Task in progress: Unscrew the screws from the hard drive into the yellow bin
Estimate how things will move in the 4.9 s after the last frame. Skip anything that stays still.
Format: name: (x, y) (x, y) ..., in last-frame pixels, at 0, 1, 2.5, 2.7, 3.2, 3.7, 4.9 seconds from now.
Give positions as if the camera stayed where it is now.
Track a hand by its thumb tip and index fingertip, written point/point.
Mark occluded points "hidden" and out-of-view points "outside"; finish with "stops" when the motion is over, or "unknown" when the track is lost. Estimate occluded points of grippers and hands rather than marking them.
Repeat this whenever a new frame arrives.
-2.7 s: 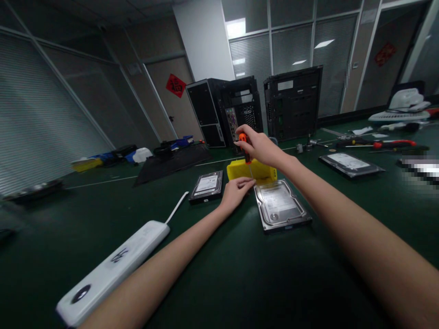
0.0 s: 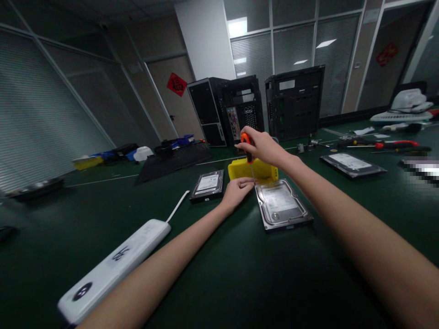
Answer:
right hand: (239, 147)/(242, 142) (239, 146)/(242, 140) (239, 146)/(241, 140) (240, 146)/(241, 140) (241, 145)/(241, 141) (241, 146)/(245, 140) (241, 136)/(240, 140)

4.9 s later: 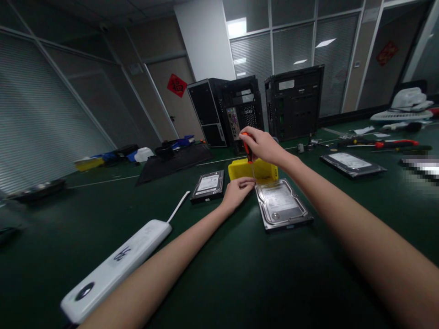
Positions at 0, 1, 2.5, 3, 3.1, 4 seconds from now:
right hand: (241, 136)/(240, 140) (241, 138)/(244, 141) (241, 139)/(249, 143) (239, 140)/(246, 143) (240, 140)/(246, 142) (240, 144)/(242, 141)

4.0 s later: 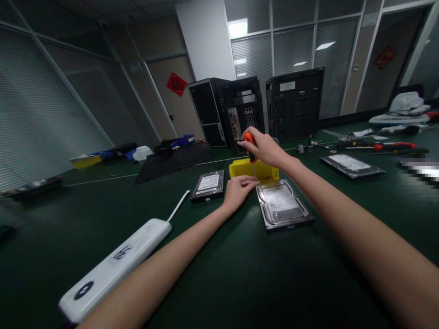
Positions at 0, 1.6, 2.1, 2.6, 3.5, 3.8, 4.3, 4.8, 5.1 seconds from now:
right hand: (241, 143)/(243, 141) (241, 142)/(244, 140) (239, 140)/(243, 138) (240, 139)/(242, 137) (248, 132)/(250, 135) (246, 131)/(249, 135) (245, 135)/(250, 136) (245, 139)/(251, 139) (246, 140)/(252, 140)

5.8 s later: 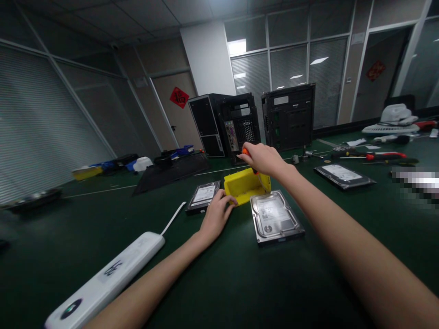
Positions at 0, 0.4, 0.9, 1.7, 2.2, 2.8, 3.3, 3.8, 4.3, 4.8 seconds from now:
orange and black screwdriver: (254, 170) (244, 169) (244, 173) (246, 175) (246, 175) (249, 172) (254, 164) (253, 167) (259, 168) (247, 173)
left hand: (233, 205)/(238, 204) (230, 204)/(234, 205) (238, 209)/(235, 196) (239, 203)/(240, 200) (239, 201)/(240, 202) (241, 196)/(241, 194) (251, 195)/(251, 195) (250, 196)/(251, 196) (251, 195)/(255, 196) (246, 198)/(247, 192)
right hand: (241, 156)/(247, 154) (234, 158)/(239, 155) (234, 163)/(237, 160) (235, 166)/(239, 163) (235, 167)/(240, 163) (237, 164)/(243, 160) (244, 148)/(251, 150) (243, 154)/(249, 153) (245, 152)/(253, 153) (241, 166)/(244, 163)

